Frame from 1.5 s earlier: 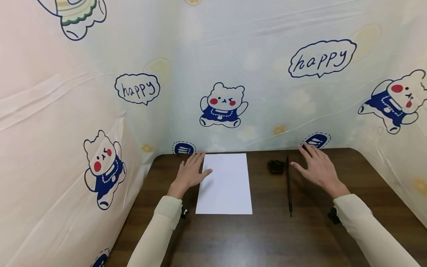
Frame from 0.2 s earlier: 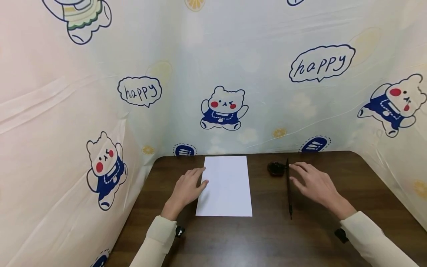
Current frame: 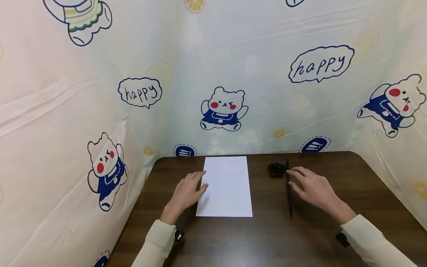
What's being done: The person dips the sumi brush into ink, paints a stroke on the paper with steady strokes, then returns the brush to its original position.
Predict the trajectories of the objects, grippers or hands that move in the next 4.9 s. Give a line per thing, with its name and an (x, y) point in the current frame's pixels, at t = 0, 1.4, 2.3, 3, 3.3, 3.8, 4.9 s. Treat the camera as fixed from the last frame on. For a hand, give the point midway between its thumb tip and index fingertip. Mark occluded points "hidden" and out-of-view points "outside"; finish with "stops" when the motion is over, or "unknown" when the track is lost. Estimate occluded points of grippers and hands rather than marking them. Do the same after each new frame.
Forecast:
dark sumi ink brush: (289, 189) (289, 189) (289, 189) (288, 187) (288, 187) (286, 185) (289, 178)
left hand: (201, 179) (203, 200) unknown
right hand: (283, 179) (282, 198) (283, 199) (281, 199) (281, 197) (280, 195) (282, 186)

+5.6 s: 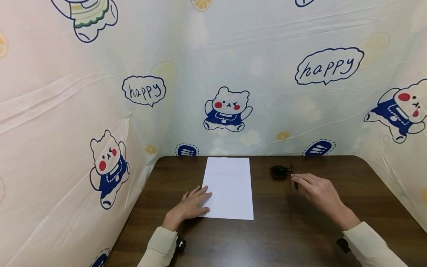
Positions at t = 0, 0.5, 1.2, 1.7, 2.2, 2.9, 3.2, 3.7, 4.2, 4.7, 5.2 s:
dark sumi ink brush: (294, 178) (297, 175) (298, 169) (299, 165) stops
right hand: (290, 182) (292, 178) (292, 171) (294, 165) (293, 161) (294, 160) (293, 161) (292, 163) (294, 163) stops

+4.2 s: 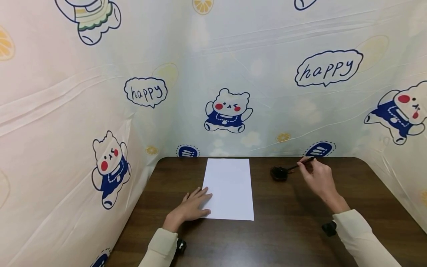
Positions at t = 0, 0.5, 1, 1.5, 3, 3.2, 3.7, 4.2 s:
dark sumi ink brush: (298, 165) (300, 164) (299, 164) (298, 166) (305, 167) (307, 169) (310, 170) (314, 171)
right hand: (294, 164) (297, 162) (295, 161) (294, 164) (304, 165) (306, 167) (307, 169) (311, 170)

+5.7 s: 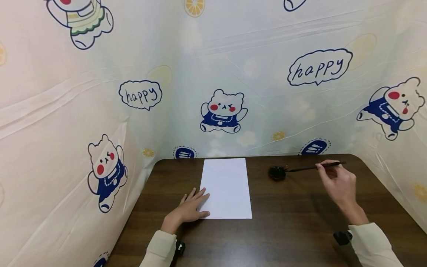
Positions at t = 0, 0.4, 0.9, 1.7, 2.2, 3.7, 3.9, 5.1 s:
dark sumi ink brush: (317, 168) (311, 167) (304, 171) (307, 173) (309, 173) (310, 169) (310, 169) (312, 173)
right hand: (314, 166) (308, 166) (302, 170) (305, 171) (307, 172) (307, 167) (306, 167) (310, 171)

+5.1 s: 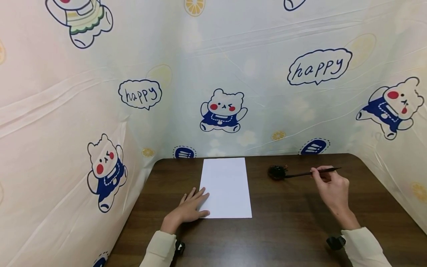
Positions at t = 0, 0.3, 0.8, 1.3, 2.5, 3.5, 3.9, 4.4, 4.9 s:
dark sumi ink brush: (312, 173) (312, 173) (314, 174) (315, 172) (308, 163) (293, 156) (287, 153) (277, 152) (272, 152)
right hand: (310, 171) (310, 171) (312, 171) (312, 170) (304, 161) (289, 154) (283, 151) (275, 150) (267, 150)

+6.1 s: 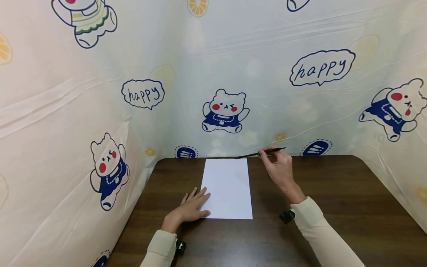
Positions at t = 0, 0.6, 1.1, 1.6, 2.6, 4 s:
dark sumi ink brush: (260, 153) (254, 154) (248, 155) (242, 158) (233, 161) (227, 165)
right hand: (255, 152) (249, 152) (243, 154) (237, 156) (228, 159) (221, 165)

